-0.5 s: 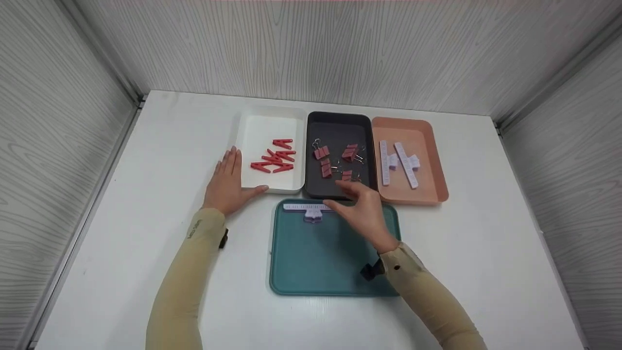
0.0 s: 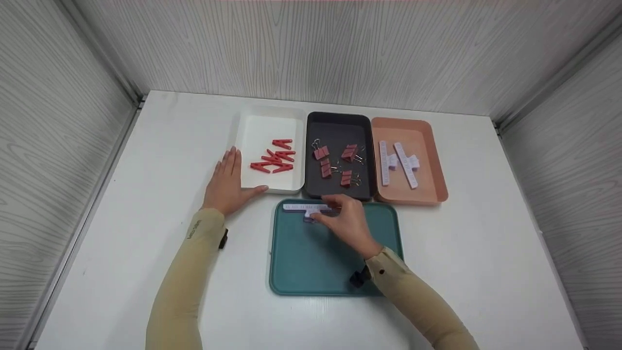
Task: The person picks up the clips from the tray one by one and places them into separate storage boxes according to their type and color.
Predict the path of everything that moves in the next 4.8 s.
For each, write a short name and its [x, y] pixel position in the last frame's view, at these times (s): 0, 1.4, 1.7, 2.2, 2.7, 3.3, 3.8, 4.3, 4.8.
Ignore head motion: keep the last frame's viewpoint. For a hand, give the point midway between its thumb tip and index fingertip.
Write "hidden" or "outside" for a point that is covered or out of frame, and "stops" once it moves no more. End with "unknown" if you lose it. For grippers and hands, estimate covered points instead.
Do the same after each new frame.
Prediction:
long lavender plastic bag clip: [311, 209] [316, 218] [323, 225] [332, 229] [340, 229] [344, 229] [349, 230] [366, 221] [390, 198]
right hand: [313, 202] [313, 218] [321, 224] [331, 224] [340, 226] [344, 225] [350, 225] [365, 215] [389, 193]

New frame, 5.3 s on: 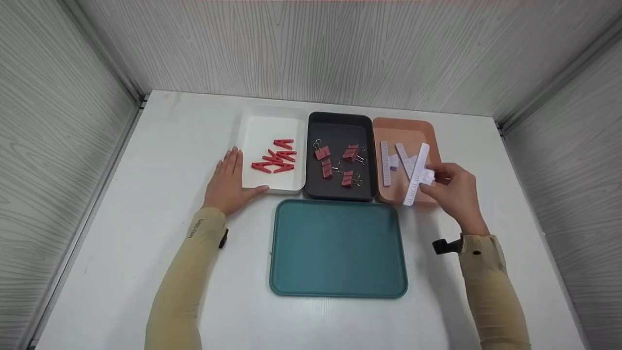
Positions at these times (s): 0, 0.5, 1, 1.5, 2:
long lavender plastic bag clip: [418, 175] [418, 166] [408, 166] [404, 169] [404, 169]
right hand: [419, 171] [417, 162] [410, 163] [409, 157] [410, 152]

